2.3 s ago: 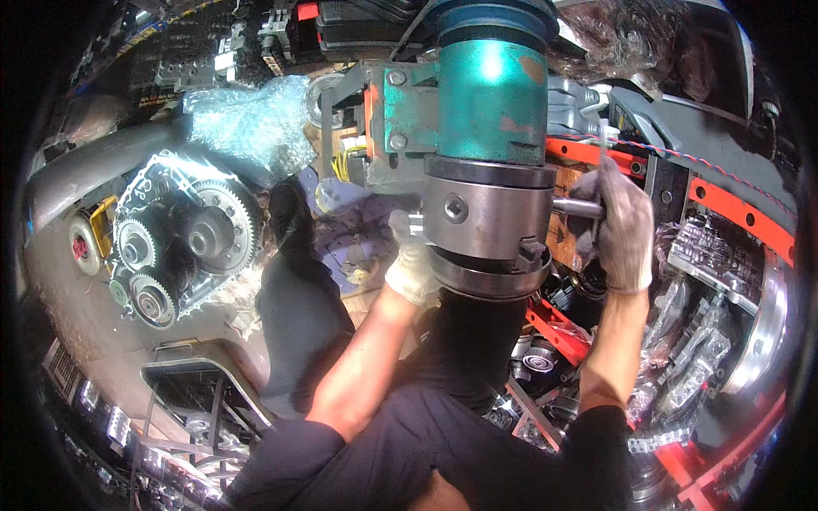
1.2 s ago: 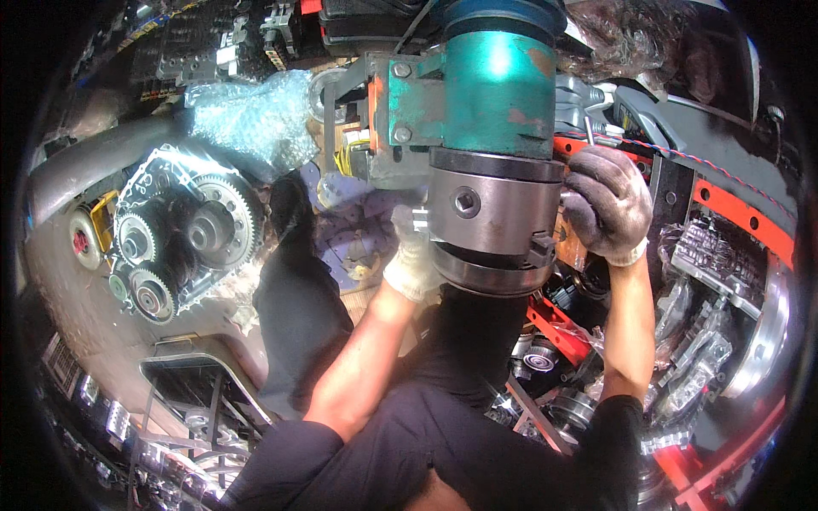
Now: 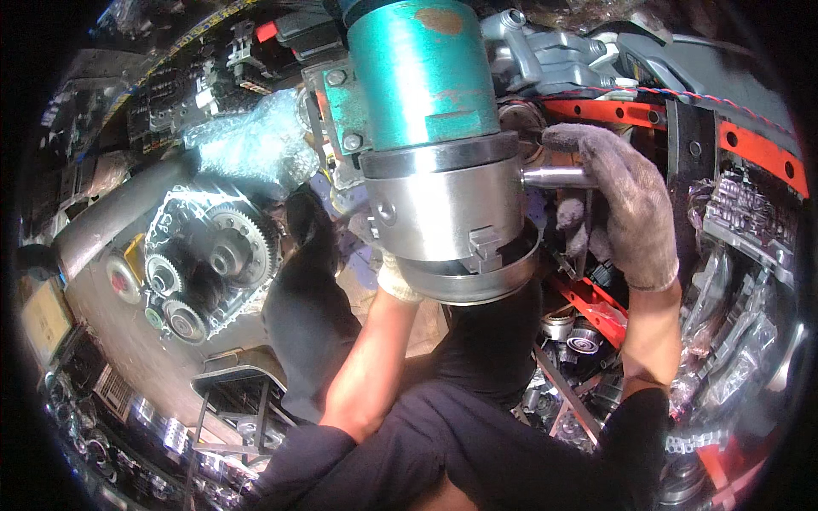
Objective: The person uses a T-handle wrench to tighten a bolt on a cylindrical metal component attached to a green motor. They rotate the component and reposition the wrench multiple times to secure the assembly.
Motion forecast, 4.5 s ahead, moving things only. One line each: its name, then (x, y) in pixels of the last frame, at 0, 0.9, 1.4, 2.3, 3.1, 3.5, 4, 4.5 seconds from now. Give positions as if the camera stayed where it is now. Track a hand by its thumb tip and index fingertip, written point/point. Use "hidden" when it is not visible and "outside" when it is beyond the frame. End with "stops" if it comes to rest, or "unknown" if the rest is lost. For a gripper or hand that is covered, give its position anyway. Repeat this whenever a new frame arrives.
T-handle chuck wrench: (562, 176) (557, 183) (567, 172) hidden hidden (569, 151) (491, 208) (525, 182)
round steel pulley disc: (470, 281) (450, 285) (471, 260) (476, 243) (485, 239) (485, 239) (476, 243) (464, 254)
cylindrical steel lathe chuck: (446, 204) (446, 204) (446, 204) (455, 189) (463, 186) (451, 191) (424, 213) (356, 264)
left hand: (382, 205)/(440, 183) (377, 212)/(426, 193) (366, 210)/(429, 176) (388, 207)/(429, 181) (414, 211)/(437, 178) (399, 214)/(431, 176) (413, 221)/(434, 174) (376, 223)/(429, 187)
right hand: (585, 165)/(563, 135) (583, 244)/(585, 171) (584, 175)/(570, 139) (556, 121)/(520, 136) (517, 135)/(518, 164) (585, 125)/(572, 147) (556, 235)/(501, 207) (534, 242)/(458, 209)

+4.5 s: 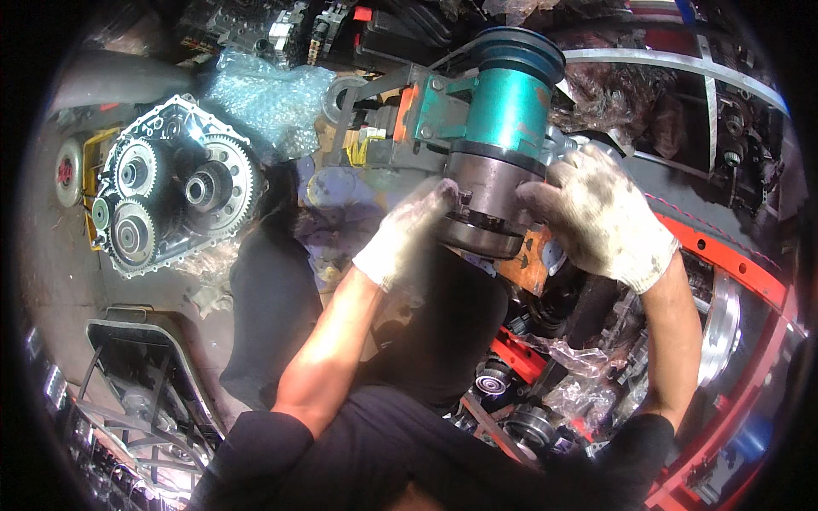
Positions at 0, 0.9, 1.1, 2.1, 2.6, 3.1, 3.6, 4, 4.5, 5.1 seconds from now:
T-handle chuck wrench: (545, 196) (547, 198) (544, 199) (535, 185) (534, 172) (533, 159) stops
round steel pulley disc: (478, 239) (461, 232) (458, 231) (461, 214) (454, 190) (454, 190) (454, 192) (455, 193) (451, 194) (441, 190)
left hand: (449, 187)/(472, 184) (400, 167)/(395, 163) (389, 174)/(406, 168) (426, 163)/(429, 160) (372, 157)/(364, 160) (409, 158)/(416, 167) (419, 150)/(436, 157) (417, 149)/(440, 160) (410, 142)/(443, 152) (394, 136)/(426, 148)
right hand: (553, 223)/(532, 187) (560, 178)/(560, 165) (555, 179)/(555, 166) (542, 167)/(543, 153) (545, 147)/(538, 139) (544, 144)/(537, 137) (548, 148)/(542, 141) (547, 160)/(543, 152) (556, 154)/(554, 144) (544, 152)/(544, 143)

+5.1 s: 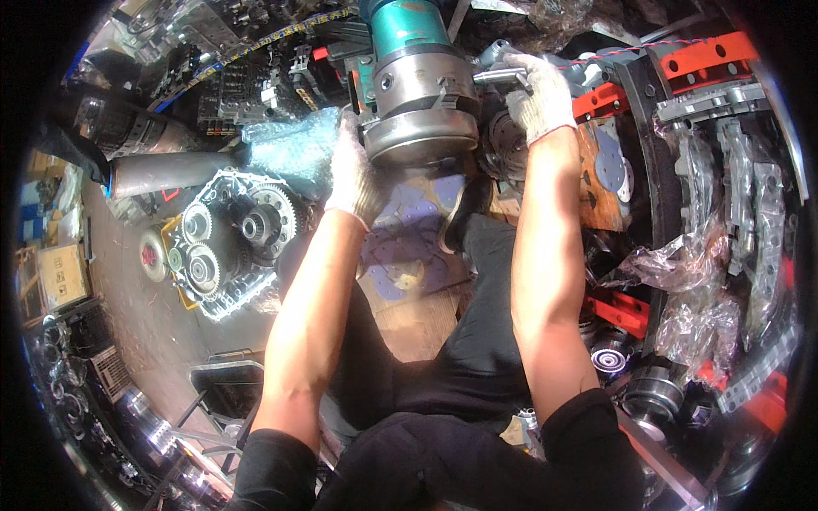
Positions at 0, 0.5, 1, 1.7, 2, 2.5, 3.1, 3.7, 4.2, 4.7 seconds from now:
left hand: (343, 111)/(393, 112) (350, 112)/(395, 111) (361, 105)/(398, 106) stops
right hand: (501, 59)/(498, 53) (499, 81)/(496, 78) (512, 71)/(513, 60) (526, 98)/(510, 78) (515, 94)/(508, 64) (537, 108)/(523, 96) (508, 87)/(514, 61) (539, 91)/(519, 84) (549, 67)/(513, 65) (523, 52)/(512, 35)

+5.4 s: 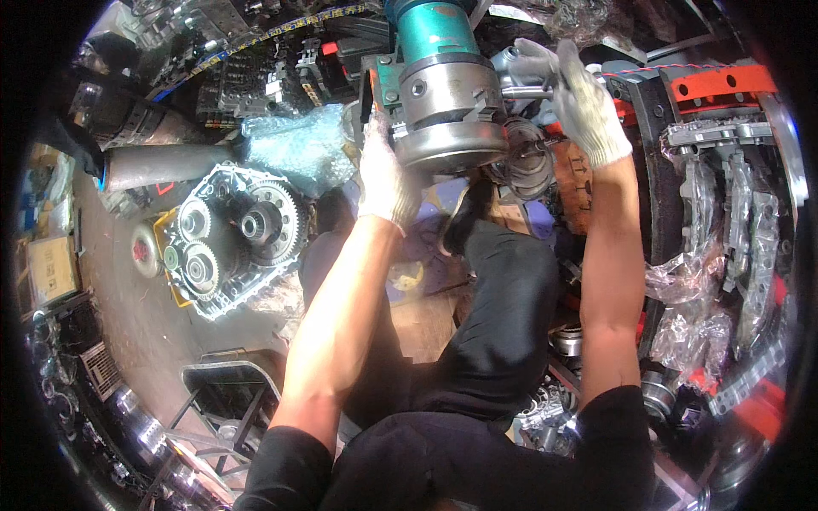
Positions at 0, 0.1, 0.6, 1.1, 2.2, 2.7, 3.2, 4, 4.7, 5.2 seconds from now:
round steel pulley disc: (451, 148) (452, 148) (450, 147) (453, 146) (440, 154) (433, 157) (439, 163) (438, 155) (437, 152) (449, 158)
left hand: (373, 112)/(397, 107) (372, 111)/(395, 108) (377, 113)/(398, 111) (376, 111)/(405, 111) (371, 115)/(404, 114) (368, 115)/(397, 116) (350, 123)/(386, 126) (363, 115)/(401, 114) (358, 98)/(419, 100) (364, 100)/(423, 104)
right hand: (570, 53)/(526, 57) (578, 76)/(531, 70) (557, 55)/(522, 56) (537, 85)/(537, 57) (572, 94)/(536, 74) (453, 189)/(462, 149) (442, 163)/(467, 132) (444, 159)/(458, 146) (447, 152)/(448, 154) (449, 160)/(471, 128)

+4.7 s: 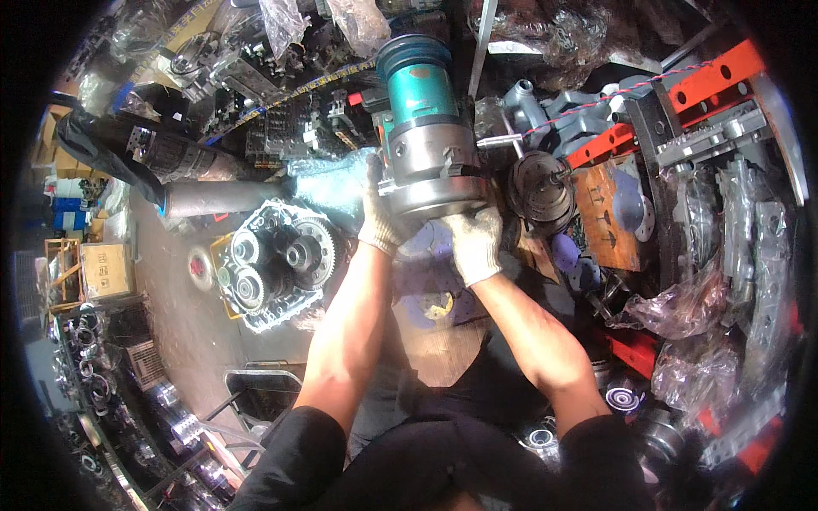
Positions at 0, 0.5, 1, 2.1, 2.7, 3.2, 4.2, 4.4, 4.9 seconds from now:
left hand: (365, 156)/(422, 150) (370, 157)/(427, 153) (348, 158)/(416, 149) (366, 161)/(432, 146) (364, 161)/(427, 143) (364, 162)/(429, 143) (365, 162)/(430, 144) (367, 163)/(427, 143) (365, 162)/(438, 135)
right hand: (442, 198)/(449, 198) (444, 205)/(465, 174) (444, 197)/(463, 191) (465, 208)/(496, 165) (521, 151)/(505, 118) (517, 130)/(510, 103) (531, 172)/(529, 141) (523, 155)/(525, 125) (536, 157)/(523, 132)

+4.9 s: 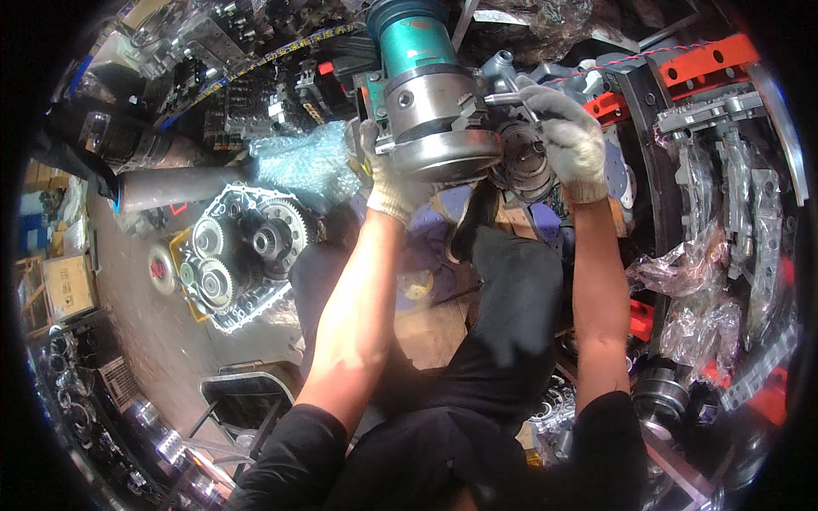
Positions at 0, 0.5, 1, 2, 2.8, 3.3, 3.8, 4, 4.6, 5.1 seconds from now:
round steel pulley disc: (446, 156) (447, 156) (450, 156) (454, 163) (454, 150) (446, 141) (441, 146) (439, 146) (453, 176) (468, 208)
left hand: (348, 125)/(434, 94) (353, 126)/(428, 100) (354, 127)/(428, 104) (357, 119)/(424, 107) (349, 140)/(443, 112) (351, 133)/(429, 116) (346, 136)/(416, 109) (334, 147)/(421, 107) (352, 155)/(416, 121) (366, 181)/(428, 154)
right hand: (541, 117)/(529, 91) (519, 112)/(517, 60) (525, 123)/(513, 114) (463, 167)/(494, 141) (453, 149)/(490, 132) (452, 154)/(489, 131) (448, 170)/(491, 127) (448, 172)/(490, 125) (456, 186)/(499, 138) (470, 190)/(509, 151)

